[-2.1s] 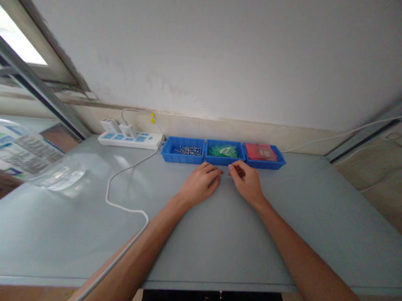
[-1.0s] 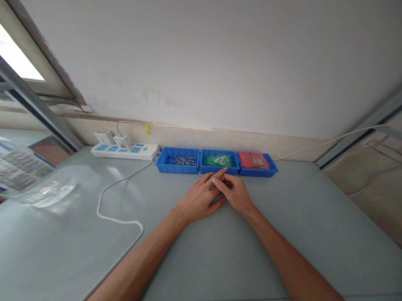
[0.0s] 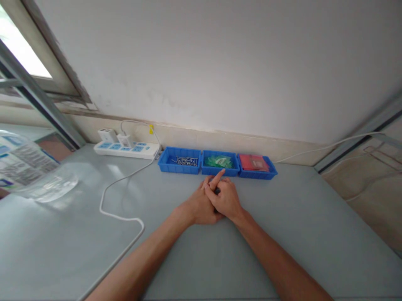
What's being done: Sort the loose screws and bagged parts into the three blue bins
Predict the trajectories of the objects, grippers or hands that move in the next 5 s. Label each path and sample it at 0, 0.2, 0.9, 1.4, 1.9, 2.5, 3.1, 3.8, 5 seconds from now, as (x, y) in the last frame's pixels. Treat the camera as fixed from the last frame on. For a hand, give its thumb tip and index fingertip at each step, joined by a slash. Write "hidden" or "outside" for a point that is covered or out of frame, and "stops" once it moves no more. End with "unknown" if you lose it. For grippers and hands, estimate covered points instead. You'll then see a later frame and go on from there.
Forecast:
blue plastic bin: (180, 161) (180, 161) (179, 160) (189, 187) (219, 179) (225, 178) (219, 176) (197, 161) (179, 164)
pile of loose screws: (186, 161) (186, 161) (187, 161) (201, 171) (219, 182) (225, 192) (230, 200) (219, 192) (210, 191)
left hand: (224, 211)/(231, 189) (223, 207)/(230, 188) (190, 175)/(195, 168) (212, 206)/(210, 206) (210, 175)/(207, 156) (236, 202)/(213, 154) (222, 190)/(212, 155) (200, 163)/(177, 140) (178, 160)/(175, 150)
right hand: (205, 185)/(209, 194) (206, 183)/(209, 190) (219, 178)/(218, 188) (214, 183)/(215, 181) (234, 184)/(228, 171) (232, 187)/(234, 183) (226, 189)/(225, 186) (221, 189)/(219, 187) (209, 191)/(206, 185)

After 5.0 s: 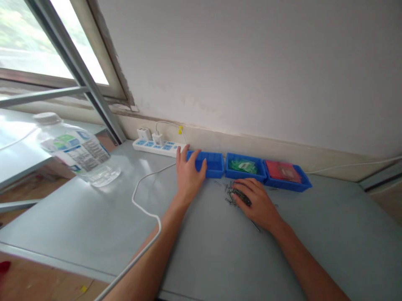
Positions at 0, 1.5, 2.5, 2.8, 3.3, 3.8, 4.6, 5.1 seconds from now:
blue plastic bin: (245, 167) (245, 167) (245, 167) (245, 167) (245, 167) (247, 168) (260, 190) (252, 189)
pile of loose screws: (235, 195) (240, 194) (247, 198) (239, 189) (238, 187) (248, 196) hidden hidden
left hand: (205, 160)/(202, 151) (235, 178)/(239, 171) (256, 208)/(260, 198) (270, 228)/(279, 222) (264, 209)/(267, 201) (240, 180)/(240, 180) (256, 208)/(252, 170) (250, 173)/(240, 169)
right hand: (234, 195)/(230, 188) (243, 188)/(239, 190) (270, 196)/(265, 190) (273, 190)/(268, 189) (265, 186)/(258, 183) (256, 181)/(256, 179) (280, 178)/(282, 185) (266, 177)/(264, 180)

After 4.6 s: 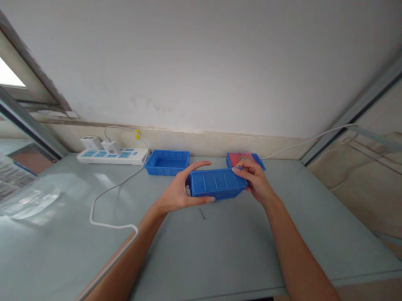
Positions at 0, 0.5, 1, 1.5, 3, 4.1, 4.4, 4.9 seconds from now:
blue plastic bin: (217, 183) (214, 183) (223, 172) (213, 159) (209, 165) stops
left hand: (213, 200)/(210, 166) (208, 168)/(202, 166) (199, 168)/(203, 174) (201, 174)/(203, 176) (189, 174)/(193, 162) (225, 178)/(227, 171) (227, 178)/(230, 170) (218, 180)/(224, 175)
right hand: (232, 169)/(237, 174) (224, 169)/(226, 172) (240, 158)/(239, 166) (228, 168)/(234, 151) (223, 172)/(218, 169) (262, 166)/(275, 170) (264, 163)/(268, 161) (264, 162)/(265, 167)

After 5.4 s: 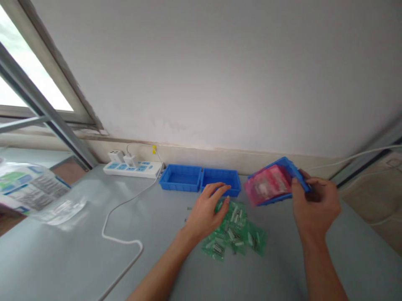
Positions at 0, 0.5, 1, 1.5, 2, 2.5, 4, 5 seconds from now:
blue plastic bin: (278, 181) (271, 186) (249, 188) (273, 188) (273, 184) (263, 186) stops
pink parts bag: (268, 185) (241, 199) (232, 212) (236, 210) (245, 226) (245, 226) (245, 226) (234, 209)
bunch of pink parts bags: hidden hidden (210, 204) (190, 210) stops
left hand: (227, 199)/(232, 188) (226, 213)/(234, 185) (215, 214)/(220, 189) (237, 215)/(240, 203) (248, 213)/(250, 215) (246, 214)/(248, 214) (249, 238)/(248, 219) (221, 208)/(226, 198)
right hand: (295, 180)/(306, 181) (274, 183)/(286, 182) (255, 189)/(265, 187) (285, 179)/(294, 179) (292, 182)/(294, 186) (277, 186)/(278, 180) (259, 231)/(258, 229) (238, 194)/(244, 198)

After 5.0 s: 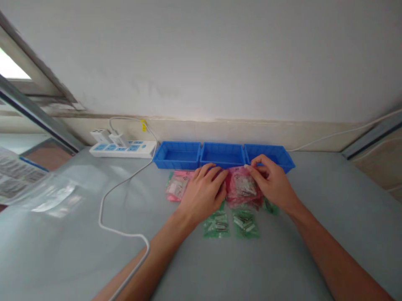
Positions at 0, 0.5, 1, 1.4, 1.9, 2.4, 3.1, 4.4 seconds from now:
pink parts bag: (242, 183) (252, 172) (242, 185) (244, 176) (275, 142) (265, 156) (265, 158) hidden
pink parts bag: hidden (254, 193) (254, 193) (254, 193) (254, 193) (254, 193) (254, 193) (255, 170)
left hand: (226, 185)/(230, 174) (236, 180)/(232, 174) (226, 177)/(220, 188) (227, 169)/(222, 172) (248, 148)/(243, 155) (254, 169)/(251, 166) (253, 172)/(252, 160) (252, 183)/(242, 178)
right hand: (245, 168)/(251, 172) (262, 156)/(259, 155) (244, 175)/(243, 175) (242, 188)/(244, 176) (277, 151)/(283, 140) (268, 158)/(266, 157) (260, 163)/(263, 167) (267, 155)/(264, 158)

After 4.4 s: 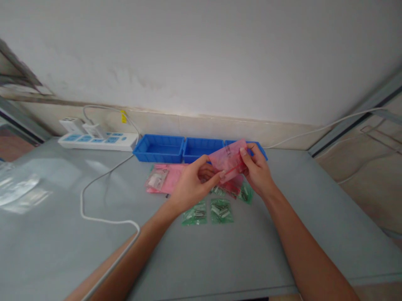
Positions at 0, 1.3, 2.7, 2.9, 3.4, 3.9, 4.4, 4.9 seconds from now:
pink parts bag: (229, 161) (241, 150) (236, 150) hidden hidden hidden hidden hidden
pink parts bag: (233, 186) (233, 186) (250, 146) (241, 150) (240, 151) (233, 152) stops
bunch of pink parts bags: (165, 179) (165, 179) (165, 179) (165, 179) (165, 179) (174, 182) (176, 179) (198, 172)
left hand: (227, 173)/(220, 170) (224, 180)/(225, 172) (230, 166)/(233, 156) (234, 167)/(235, 156) (224, 170)/(229, 161) (174, 160)/(180, 157) (177, 163)/(182, 166) (192, 172)/(197, 160)
right hand: (242, 149)/(241, 152) (240, 155)/(240, 158) (255, 147)/(262, 136) (251, 149)/(250, 141) (246, 151)/(242, 150) (180, 182)/(181, 168) (186, 172)/(184, 170) (211, 159)/(217, 154)

